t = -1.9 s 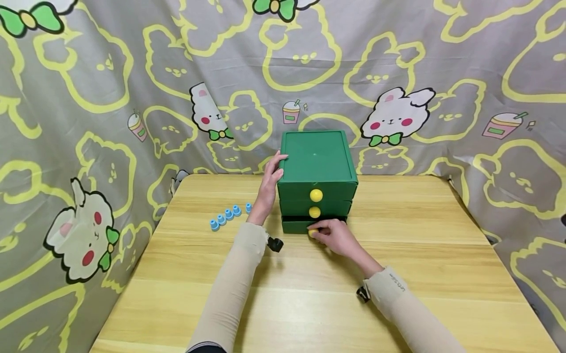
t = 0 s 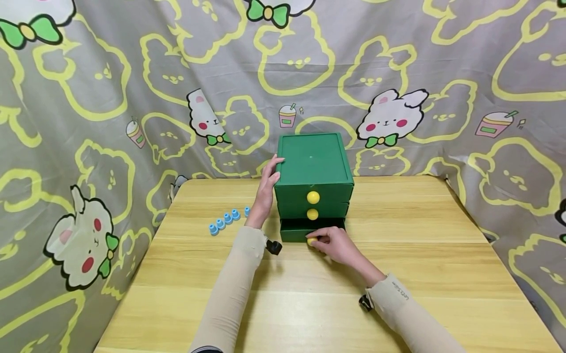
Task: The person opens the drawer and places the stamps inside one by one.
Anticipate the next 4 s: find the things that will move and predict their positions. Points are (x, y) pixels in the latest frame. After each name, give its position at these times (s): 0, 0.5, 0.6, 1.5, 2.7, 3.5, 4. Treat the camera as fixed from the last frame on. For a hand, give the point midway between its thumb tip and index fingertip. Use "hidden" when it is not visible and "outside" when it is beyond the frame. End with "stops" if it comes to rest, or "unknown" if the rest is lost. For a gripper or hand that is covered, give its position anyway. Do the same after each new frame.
green drawer with yellow knob: (312, 229) (312, 231) (312, 231) (312, 234) (314, 244) (314, 250) (314, 250)
right hand: (310, 243) (310, 247) (310, 247) (310, 254) (312, 277) (313, 288) (313, 288)

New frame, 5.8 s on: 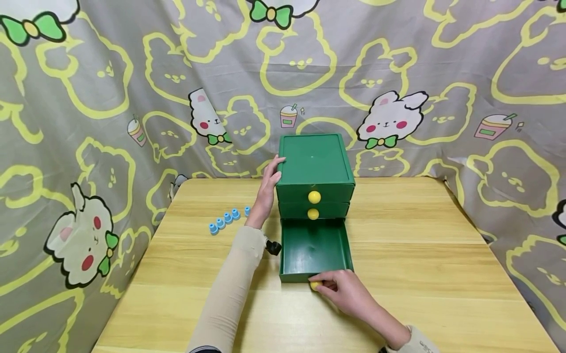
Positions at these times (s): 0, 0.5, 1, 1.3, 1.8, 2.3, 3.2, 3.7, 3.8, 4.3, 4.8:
small blue stamp: (213, 228) (213, 228) (213, 228) (213, 228) (213, 228) (214, 228) (219, 230) (221, 228) (223, 227) (247, 229) (269, 229)
left hand: (283, 165) (281, 164) (274, 171) (256, 181) (211, 215) (210, 230) (216, 230) (219, 227) (221, 227) (245, 230) (268, 230)

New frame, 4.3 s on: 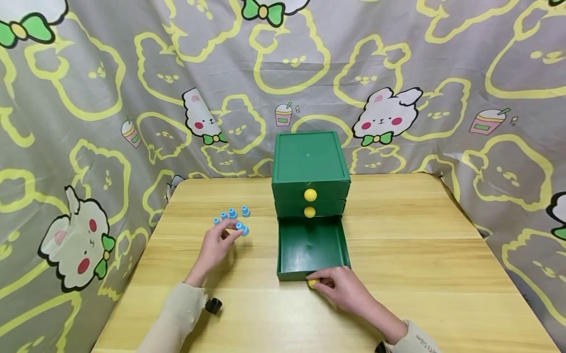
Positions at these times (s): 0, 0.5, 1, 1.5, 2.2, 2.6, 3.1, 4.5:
small blue stamp: (242, 228) (264, 228) (284, 229) (302, 230) (322, 231) (327, 235) (327, 239) (326, 243)
left hand: (242, 230) (265, 229) (285, 231) (302, 233) (325, 234) (330, 237) (330, 241) (329, 245)

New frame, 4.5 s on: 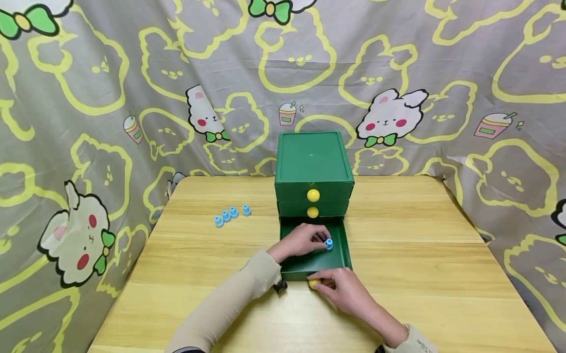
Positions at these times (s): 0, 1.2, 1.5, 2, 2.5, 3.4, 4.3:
left hand: (330, 246) (313, 242) (288, 230) (235, 213) (207, 215) (219, 223) (221, 222)

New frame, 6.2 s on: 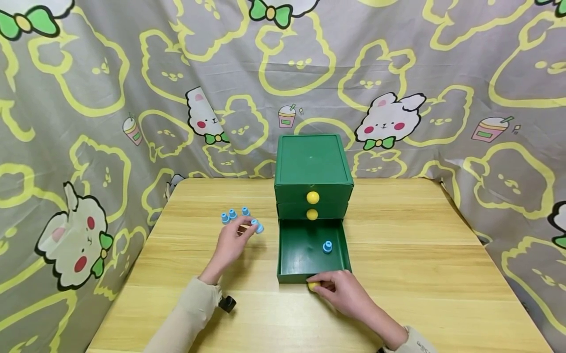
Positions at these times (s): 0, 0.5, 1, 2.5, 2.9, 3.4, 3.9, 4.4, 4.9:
small blue stamp: (257, 227) (277, 228) (299, 233) (317, 242) stops
left hand: (258, 225) (277, 227) (301, 234) (321, 242) (321, 243) (321, 243) (319, 238) (284, 210) (228, 193)

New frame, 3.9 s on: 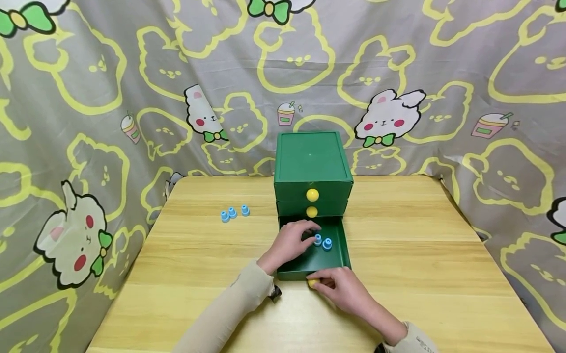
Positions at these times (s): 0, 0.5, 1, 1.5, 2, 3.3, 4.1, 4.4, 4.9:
small blue stamp: (225, 216) (225, 216) (225, 216) (225, 216) (224, 215) (223, 214) (235, 212) (244, 213) (256, 216)
left hand: (319, 235) (284, 208) (228, 191) (216, 202) (221, 211) (223, 213) (236, 213) (244, 214) (258, 215)

